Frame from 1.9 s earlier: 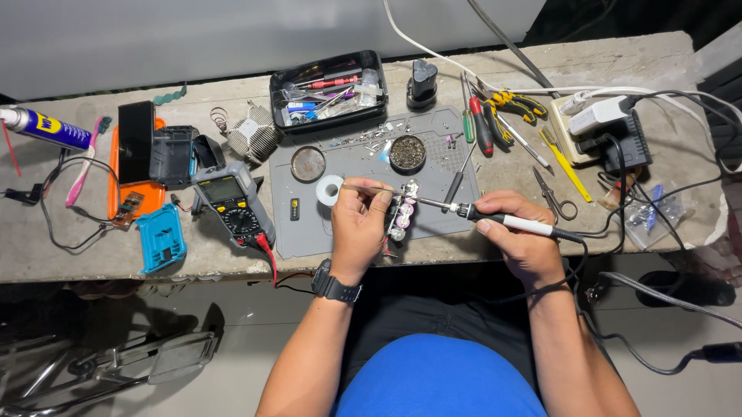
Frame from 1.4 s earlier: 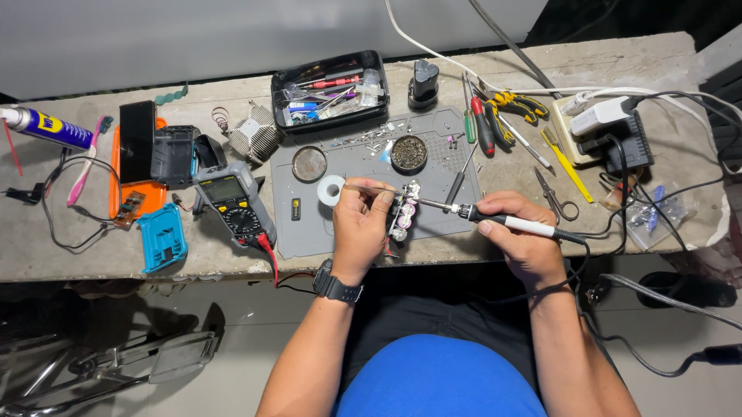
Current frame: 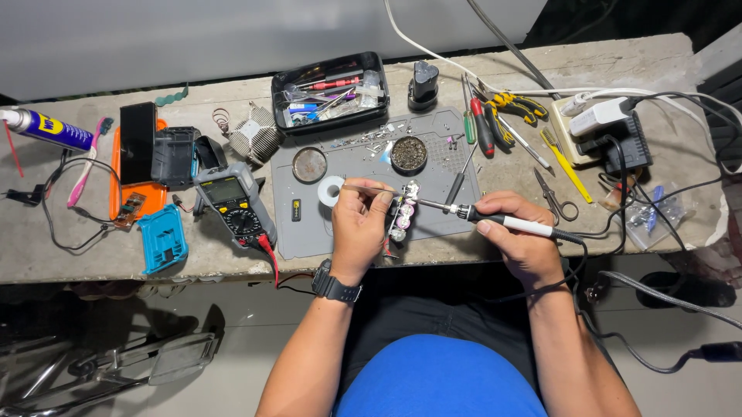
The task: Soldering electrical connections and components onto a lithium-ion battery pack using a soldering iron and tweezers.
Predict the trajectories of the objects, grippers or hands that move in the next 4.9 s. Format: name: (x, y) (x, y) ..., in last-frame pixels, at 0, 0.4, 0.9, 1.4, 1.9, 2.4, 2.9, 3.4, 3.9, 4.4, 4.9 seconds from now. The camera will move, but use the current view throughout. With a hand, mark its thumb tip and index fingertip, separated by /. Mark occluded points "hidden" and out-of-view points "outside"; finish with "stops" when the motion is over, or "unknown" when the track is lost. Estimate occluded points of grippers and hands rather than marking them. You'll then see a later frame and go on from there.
black and white soldering iron: (495, 218) (494, 217) (493, 218) (494, 218) (496, 217) (496, 217) (497, 215) (509, 216) (511, 210) (459, 189) (452, 187)
right hand: (478, 222)/(484, 208) (475, 222)/(482, 207) (476, 222)/(483, 208) (477, 221)/(484, 209) (478, 221)/(484, 208) (478, 220)/(484, 207) (482, 217)/(486, 205) (492, 217)/(497, 205) (506, 209)/(503, 193) (428, 208)/(434, 185) (422, 202)/(429, 181)

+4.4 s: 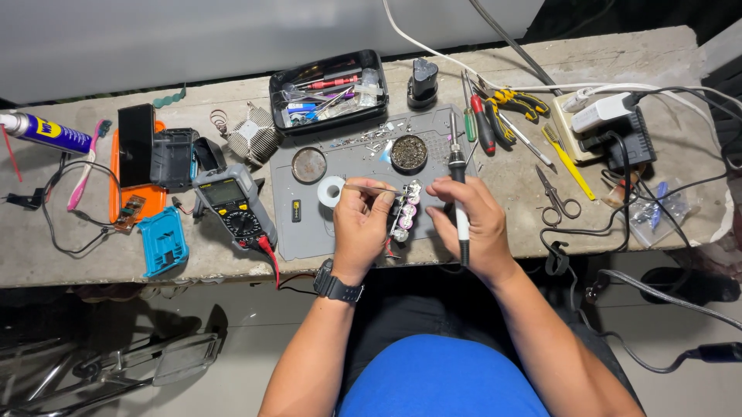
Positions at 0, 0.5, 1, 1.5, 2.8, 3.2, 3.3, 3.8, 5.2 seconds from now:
dark metal tweezers: (371, 190) (369, 191) (369, 190) (368, 190) (367, 193) (366, 193) (366, 193) (366, 193) (344, 229)
left hand: (389, 190)/(381, 185) (388, 190)/(380, 185) (387, 190)/(380, 186) (387, 190)/(379, 185) (387, 192)/(378, 186) (383, 191)/(375, 186) (384, 191)/(376, 186) (385, 190)/(377, 185) (417, 250)/(379, 246)

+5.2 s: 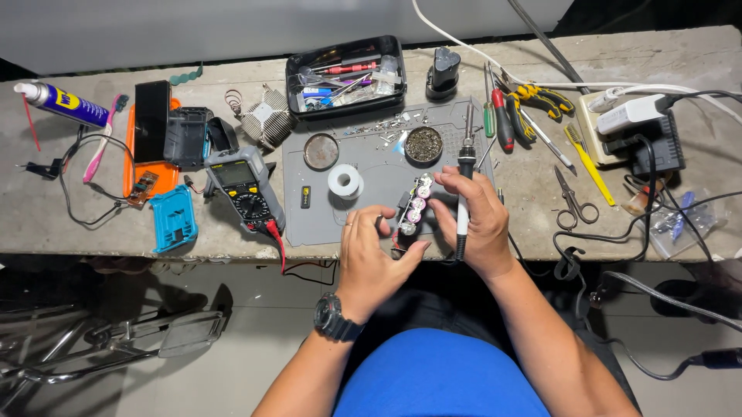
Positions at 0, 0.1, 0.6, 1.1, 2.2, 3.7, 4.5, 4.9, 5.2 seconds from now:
left hand: (424, 245)/(386, 238) (422, 238)/(388, 236) (395, 225)/(374, 229) (390, 222)/(370, 226) (397, 216)/(366, 222) stops

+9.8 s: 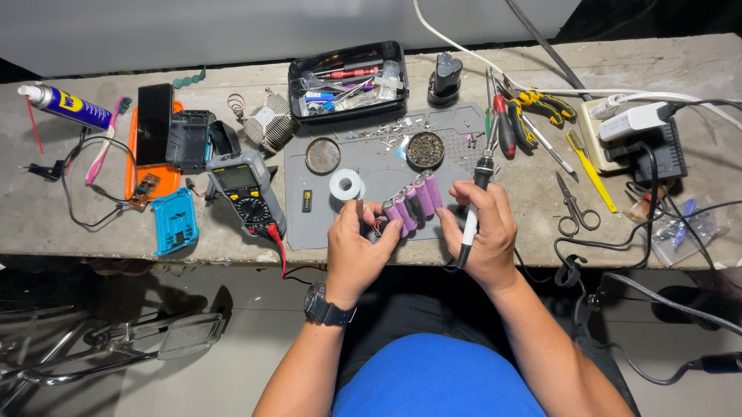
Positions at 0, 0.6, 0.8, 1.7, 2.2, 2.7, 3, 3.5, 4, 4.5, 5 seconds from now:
purple lithium-ion battery pack: (413, 203) (411, 198) (412, 202) (416, 208) (420, 212) (430, 215) (430, 215) (435, 211) (445, 212) (431, 213) (429, 210)
dark metal tweezers: (361, 213) (358, 205) (356, 209) (359, 223) (384, 212) (384, 214) (383, 215) (378, 214) (372, 214) (366, 214) (379, 209)
left hand: (398, 220)/(371, 226) (395, 212)/(368, 218) (396, 217)/(368, 220) (398, 223)/(372, 230) (423, 219)/(395, 220) (427, 228)/(400, 219) (427, 225)/(396, 223) (434, 218)/(416, 214) (454, 225)/(428, 216) (400, 233)/(376, 224) (413, 223)/(387, 218)
right hand: (441, 205)/(458, 184) (442, 205)/(454, 184) (446, 202)/(455, 180) (444, 205)/(455, 180) (443, 223)/(464, 192) (443, 220)/(446, 192) (444, 219)/(448, 193) (449, 216)/(463, 188) (456, 217)/(470, 188) (454, 213)/(470, 186) (453, 210)/(468, 183)

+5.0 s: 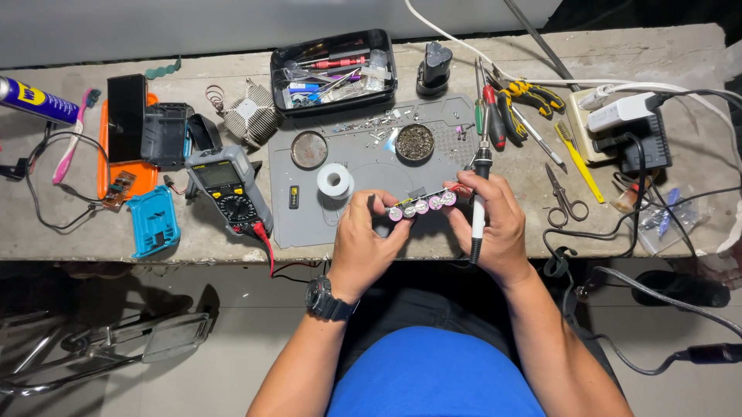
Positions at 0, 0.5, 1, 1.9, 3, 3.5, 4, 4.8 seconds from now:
dark metal tweezers: (371, 205) (375, 203) (365, 210) (376, 205) (359, 210) (356, 205) (360, 199) (358, 218)
left hand: (406, 219)/(379, 215) (407, 218)/(383, 215) (412, 221)/(377, 215) (411, 215)/(385, 215) (398, 224)/(371, 220) (391, 217)/(369, 215) (391, 216)/(372, 211) (393, 222)/(369, 226)
right hand: (446, 205)/(462, 177) (444, 205)/(460, 176) (437, 211)/(457, 178) (436, 208)/(456, 177) (437, 212)/(458, 178) (437, 213)/(459, 181) (436, 212)/(458, 181) (432, 209)/(451, 177)

